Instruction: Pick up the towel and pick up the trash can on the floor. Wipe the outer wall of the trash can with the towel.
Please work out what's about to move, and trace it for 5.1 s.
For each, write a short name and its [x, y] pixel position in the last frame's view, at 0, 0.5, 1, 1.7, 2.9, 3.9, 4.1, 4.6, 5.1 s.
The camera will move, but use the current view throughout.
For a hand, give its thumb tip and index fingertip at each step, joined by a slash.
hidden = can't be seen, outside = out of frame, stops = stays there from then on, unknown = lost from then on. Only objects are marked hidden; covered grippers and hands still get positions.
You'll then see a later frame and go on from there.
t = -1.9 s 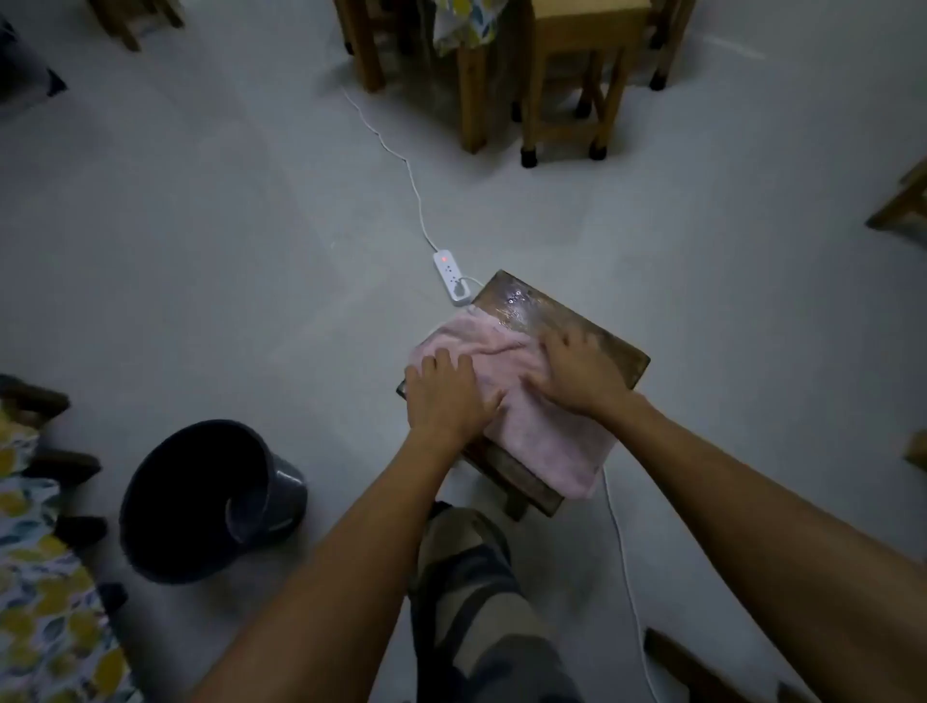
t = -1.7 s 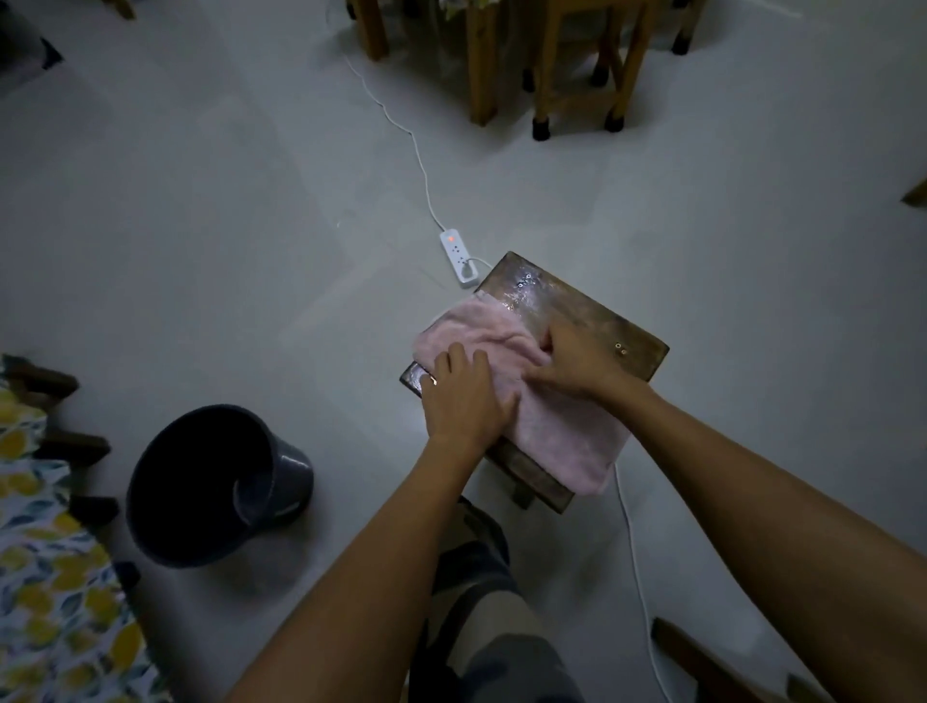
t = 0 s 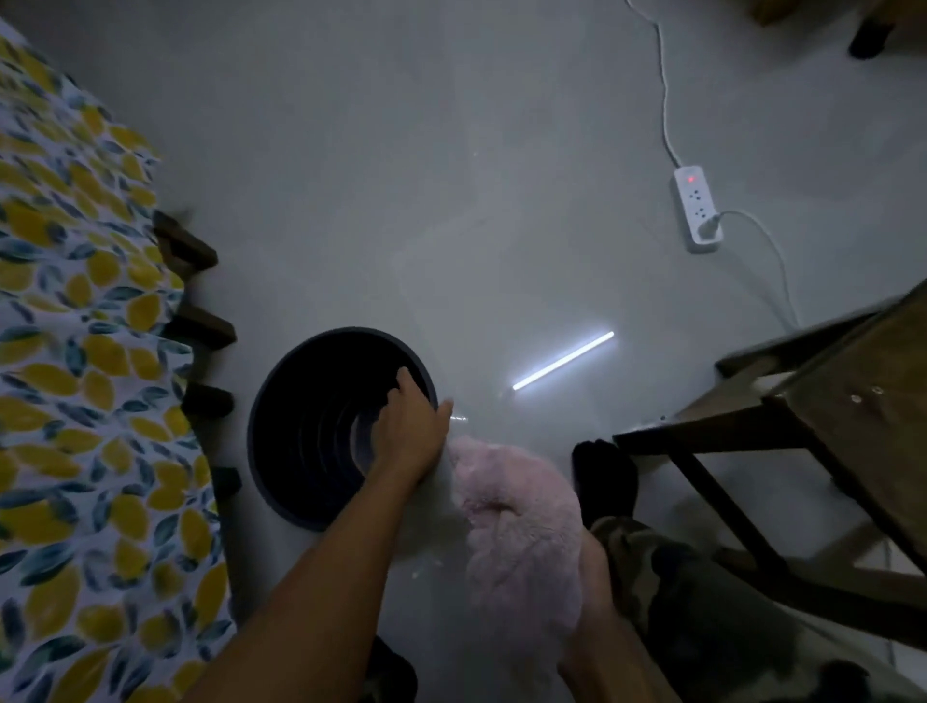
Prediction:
pink towel: hidden hidden hidden [406, 483] [447, 474] [467, 451] [467, 440] [420, 470] [437, 495]
black plastic trash can: [348, 429] [352, 435] [411, 500] [409, 495] [409, 501] [399, 477] [397, 477] [404, 503] [409, 517]
left hand: [447, 400]/[400, 368] [347, 434]/[332, 405] [366, 525]/[349, 494] [417, 551]/[368, 439] [420, 592]/[368, 474] [343, 467]/[306, 446] [354, 492]/[314, 466] [416, 561]/[379, 438] [430, 563]/[366, 481]

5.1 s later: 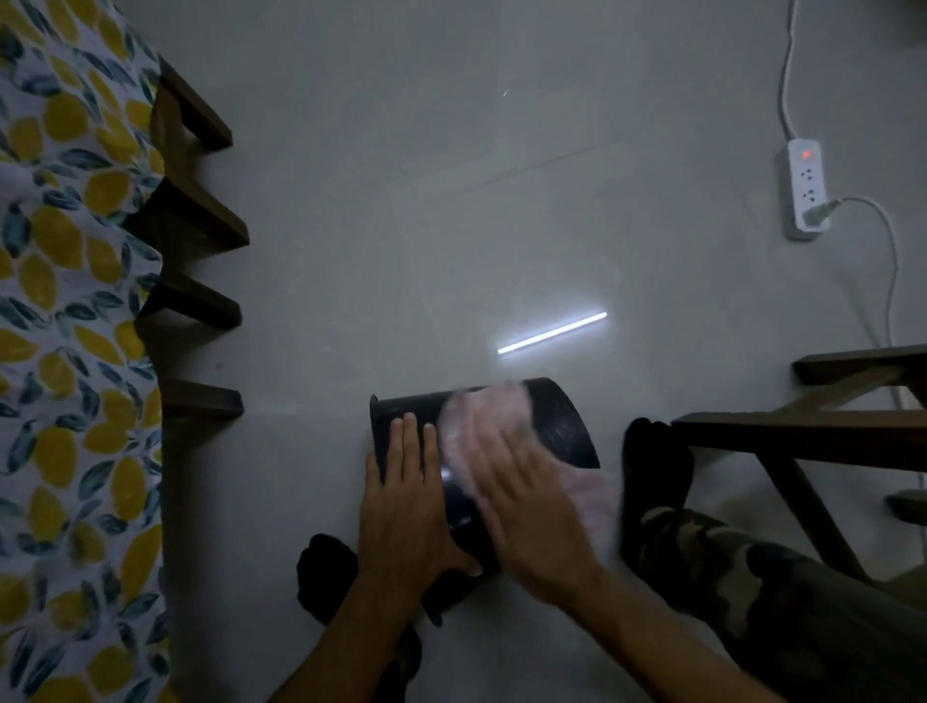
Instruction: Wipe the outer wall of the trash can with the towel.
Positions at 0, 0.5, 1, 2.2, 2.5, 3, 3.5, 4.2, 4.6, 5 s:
pink towel: [516, 461] [491, 453] [500, 443] [538, 496] [519, 506] [527, 489] [537, 497] [564, 462] [565, 450] [564, 444]
black plastic trash can: [478, 481] [468, 466] [467, 443] [493, 513] [479, 514] [470, 512] [477, 515] [482, 472] stops
left hand: [504, 538]/[425, 432] [490, 525]/[412, 412] [461, 516]/[419, 372] [511, 576]/[440, 439] [516, 581]/[426, 460] [507, 572]/[420, 453] [510, 593]/[429, 472] [466, 570]/[444, 491] [502, 534]/[452, 475] [492, 432]/[437, 390]
right hand: [483, 494]/[475, 440] [465, 516]/[458, 463] [482, 371]/[487, 345] [497, 480]/[497, 430] [479, 434]/[474, 410] [479, 414]/[472, 390] [496, 415]/[496, 413] [526, 493]/[546, 451] [533, 484]/[554, 439] [528, 464]/[540, 414]

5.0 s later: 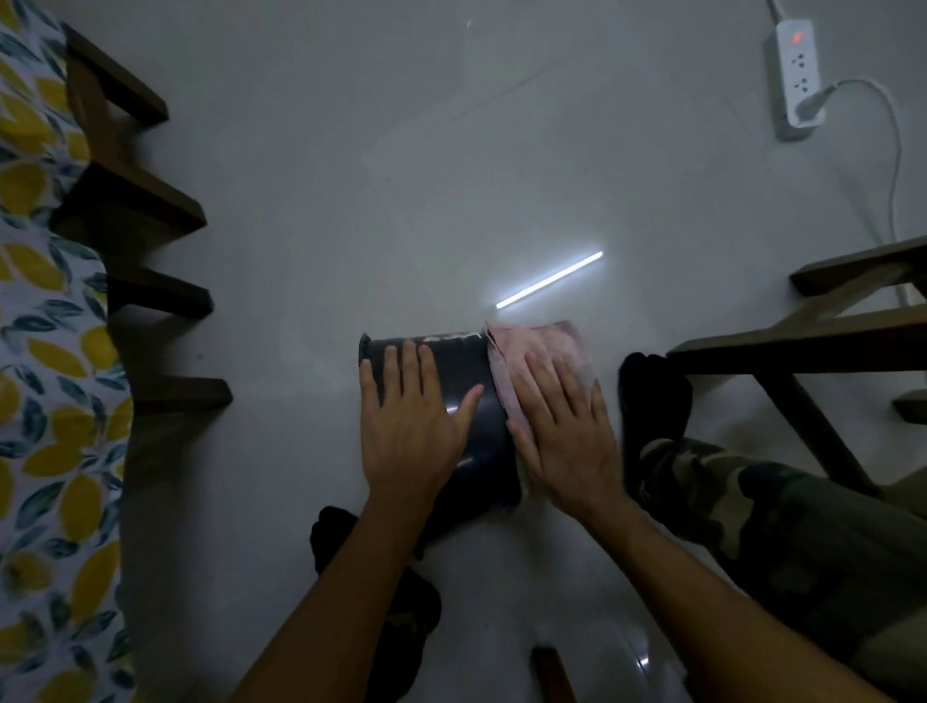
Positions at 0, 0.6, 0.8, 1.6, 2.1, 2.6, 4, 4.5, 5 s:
pink towel: [550, 391] [505, 444] [528, 442] [544, 450] [550, 458] [516, 361] [528, 431] [544, 379] [539, 334]
black plastic trash can: [469, 428] [470, 464] [465, 463] [470, 467] [472, 470] [443, 415] [456, 471] [461, 401] [455, 374]
left hand: [474, 389]/[414, 353] [540, 538]/[436, 459] [536, 541]/[434, 453] [535, 534]/[436, 453] [528, 540]/[443, 456] [520, 469]/[443, 418] [488, 499]/[406, 440] [445, 417]/[356, 380] [464, 469]/[390, 441]
right hand: [516, 416]/[524, 363] [462, 410]/[436, 382] [466, 385]/[467, 370] [513, 408]/[505, 375] [527, 378]/[521, 367] [500, 368]/[495, 330] [506, 427]/[500, 381] [526, 387]/[529, 348] [550, 330]/[555, 289]

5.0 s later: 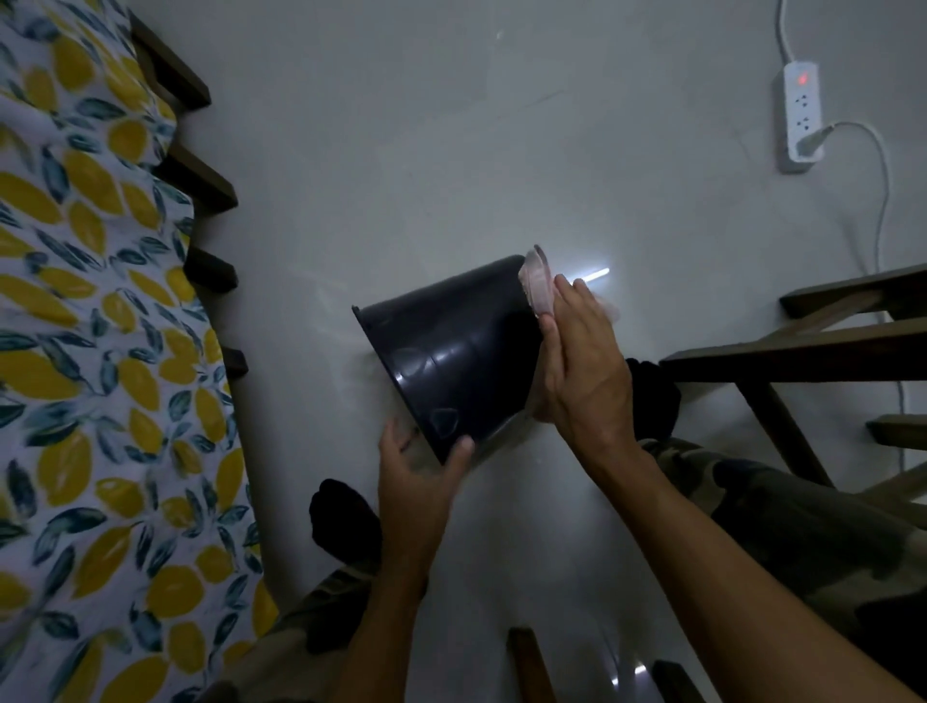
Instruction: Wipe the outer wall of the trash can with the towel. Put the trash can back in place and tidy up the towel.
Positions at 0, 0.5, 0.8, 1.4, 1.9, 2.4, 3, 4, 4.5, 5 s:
pink towel: [542, 322] [535, 335] [546, 367] [543, 395] [565, 402] [568, 410] [594, 372] [624, 489] hidden hidden
black plastic trash can: [463, 354] [472, 402] [485, 416] [490, 432] [485, 411] [449, 379] [436, 392] [440, 366] stops
left hand: [464, 440]/[399, 412] [485, 490]/[460, 468] [516, 489]/[403, 453] [527, 470]/[425, 386] [476, 384]/[366, 323] [467, 383]/[450, 355] [502, 503]/[515, 464] [542, 446]/[474, 366] unknown
right hand: [552, 318]/[559, 284] [541, 325]/[544, 294] [548, 342]/[542, 321] [485, 341]/[475, 330] [587, 300]/[584, 318] [584, 340]/[582, 357] [590, 351]/[602, 339] [625, 271]/[593, 331] unknown

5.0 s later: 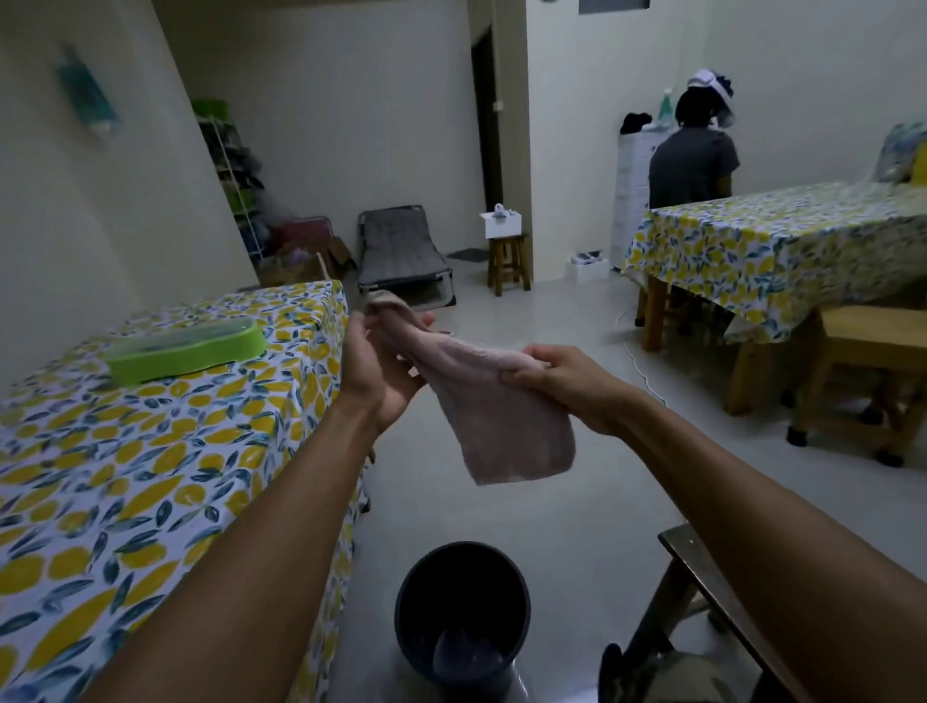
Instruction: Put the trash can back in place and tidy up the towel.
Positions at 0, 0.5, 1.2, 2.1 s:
pink towel: [495, 406] [535, 420] [580, 446] [783, 577]
left hand: [380, 314]/[420, 318] [426, 342]/[425, 328] [513, 404]/[527, 403] [695, 478]/[704, 480]
right hand: [505, 371]/[504, 373] [500, 362]/[486, 363] [639, 426]/[637, 421] [883, 596]/[890, 604]

